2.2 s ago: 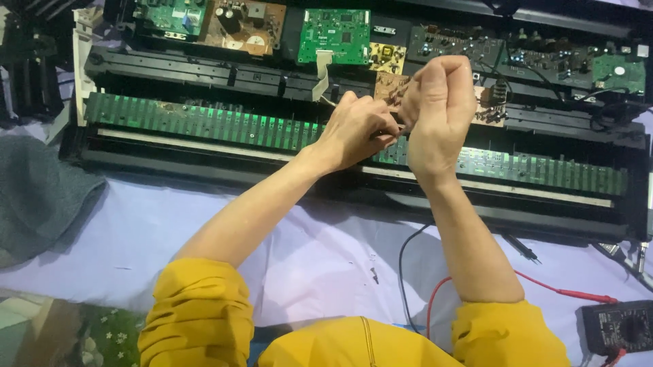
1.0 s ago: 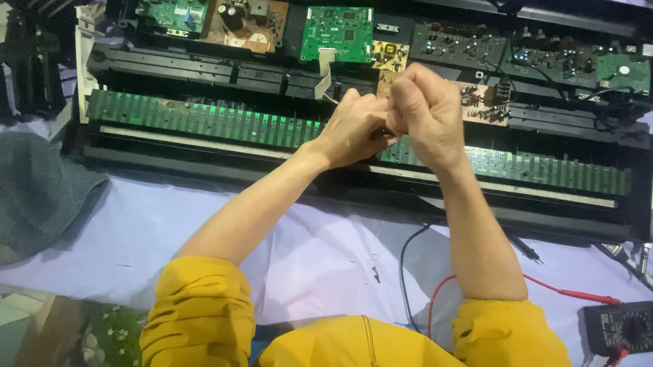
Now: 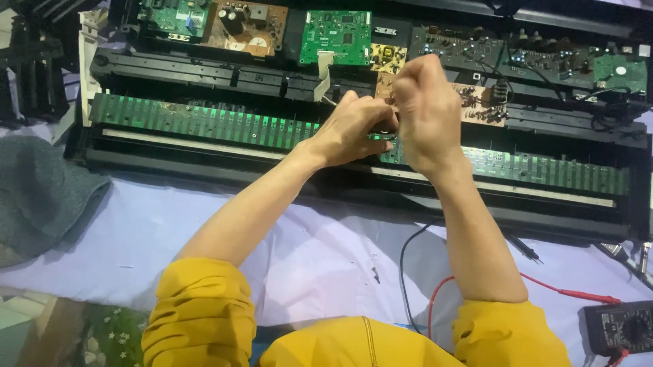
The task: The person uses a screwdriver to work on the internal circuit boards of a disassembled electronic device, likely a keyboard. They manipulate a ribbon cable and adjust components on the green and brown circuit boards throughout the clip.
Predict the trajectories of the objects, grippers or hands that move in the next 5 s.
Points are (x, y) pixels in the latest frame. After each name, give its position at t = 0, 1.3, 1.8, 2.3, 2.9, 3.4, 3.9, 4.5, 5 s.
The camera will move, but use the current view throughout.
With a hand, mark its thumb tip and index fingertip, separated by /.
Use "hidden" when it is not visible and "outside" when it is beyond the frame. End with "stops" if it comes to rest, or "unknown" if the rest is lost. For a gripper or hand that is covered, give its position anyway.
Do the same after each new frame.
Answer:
thin metal screwdriver: (396, 114) (410, 116) (405, 115) (408, 110) (417, 111) (407, 124) (412, 122) (418, 114) (417, 120)
right hand: (402, 84)/(400, 86) (413, 91)/(406, 78) (400, 87)/(410, 82) (400, 87)/(406, 66) (421, 99)/(417, 83) (408, 81)/(413, 115) (429, 91)/(423, 97) (421, 89)/(421, 76) (424, 116)/(391, 91)

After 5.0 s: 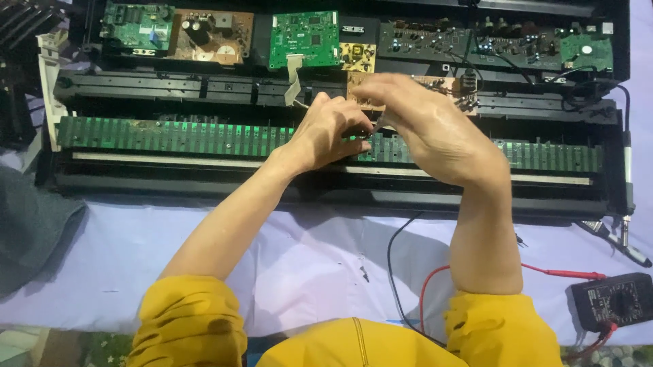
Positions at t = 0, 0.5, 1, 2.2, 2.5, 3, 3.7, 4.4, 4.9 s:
thin metal screwdriver: (384, 118) (385, 111) (395, 107) (379, 106) (389, 112) (381, 109) (387, 107) (382, 109) (385, 113)
left hand: (367, 149)/(371, 131) (368, 143)/(366, 132) (371, 132)/(372, 133) (367, 138)/(366, 134) (366, 131)/(370, 133) (365, 129)/(368, 133) (369, 130)/(368, 131) stops
right hand: (391, 114)/(354, 92) (387, 91)/(384, 78) (395, 83)/(397, 79) (372, 105)/(359, 91) (386, 85)/(396, 92) (376, 88)/(386, 87) (383, 83)/(396, 81) (379, 99)/(372, 84) (387, 93)/(391, 93)

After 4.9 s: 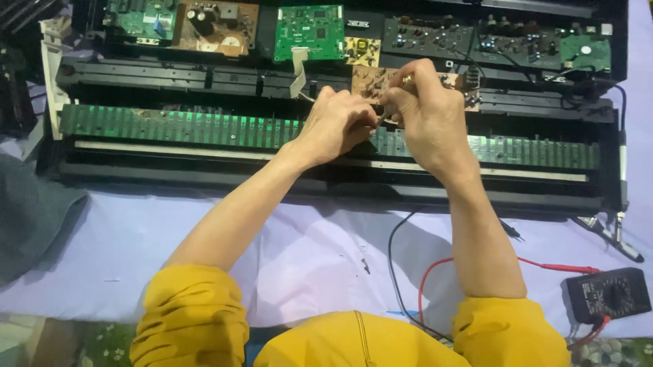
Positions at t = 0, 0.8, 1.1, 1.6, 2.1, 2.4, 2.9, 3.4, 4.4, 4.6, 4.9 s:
thin metal screwdriver: (391, 106) (487, 130) (483, 129) (467, 141) (483, 134) (479, 132) (476, 130) (468, 132) (477, 139) stops
right hand: (393, 86)/(397, 86) (507, 104)/(505, 107) (502, 103)/(499, 107) (524, 99)/(492, 124) (531, 81)/(509, 99) (516, 90)/(490, 97) (490, 110)/(488, 105) (468, 130)/(461, 96) (494, 131)/(480, 119) (493, 133)/(477, 131) (492, 123)/(484, 122)

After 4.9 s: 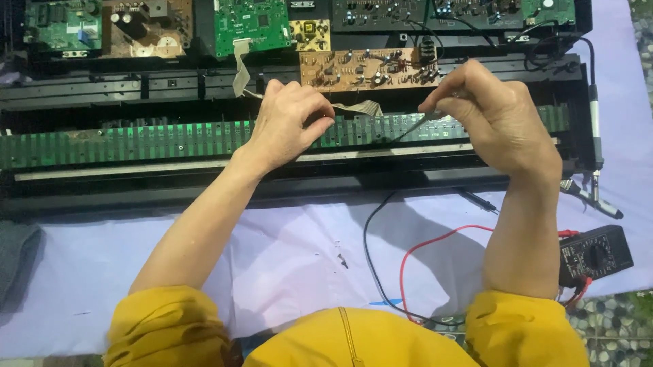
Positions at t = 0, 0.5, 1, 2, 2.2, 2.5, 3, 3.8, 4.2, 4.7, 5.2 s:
thin metal screwdriver: (430, 115) (432, 115) (506, 102) (508, 101) (509, 101) (504, 103) (494, 124) (493, 120) (505, 111) (501, 119) (504, 114)
right hand: (444, 100)/(435, 99) (439, 97)/(438, 94) (526, 74)/(527, 78) (526, 71)/(529, 77) (526, 71)/(530, 77) (513, 74)/(521, 82) (570, 84)/(540, 115) (574, 56)/(542, 100) (542, 70)/(509, 78) (520, 116)/(497, 112) (522, 104)/(510, 88)

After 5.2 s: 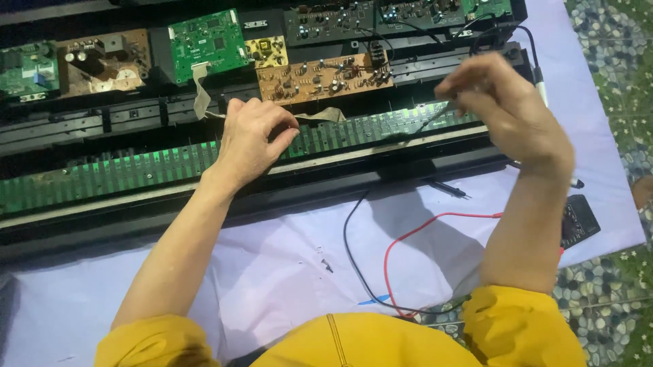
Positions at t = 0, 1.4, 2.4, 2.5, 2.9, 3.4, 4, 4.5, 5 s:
thin metal screwdriver: (451, 105) (456, 102) (458, 97) (457, 97) (457, 96) (459, 94) (461, 97) (457, 98) (451, 101)
right hand: (465, 94)/(452, 81) (474, 79)/(478, 74) (469, 66)/(475, 64) (465, 66)/(475, 63) (467, 67)/(474, 63) (464, 64)/(474, 62) (471, 71)/(483, 73) (465, 79)/(465, 79) (466, 75)/(472, 73)

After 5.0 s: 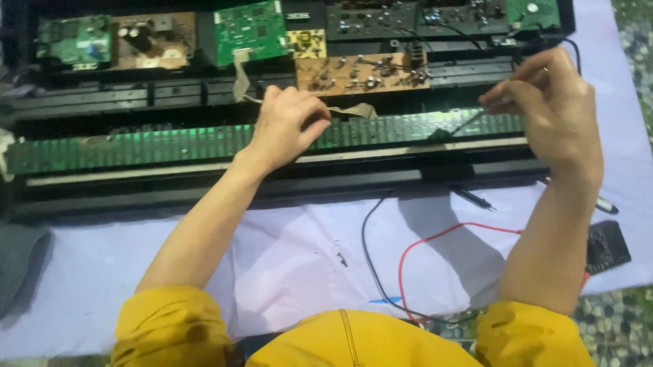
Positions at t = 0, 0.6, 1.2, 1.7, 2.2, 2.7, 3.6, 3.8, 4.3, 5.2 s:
thin metal screwdriver: (491, 106) (489, 108) (469, 97) (456, 85) (428, 49) (425, 58) (412, 70) (383, 69) (433, 71) (420, 98)
right hand: (510, 81)/(517, 80) (508, 79)/(508, 70) (473, 61)/(470, 40) (443, 51)/(439, 37) (423, 57)/(425, 42) (394, 83)/(393, 83) (352, 104)/(342, 99) (368, 84)/(366, 80) (452, 40)/(454, 31) (425, 68)/(422, 65)

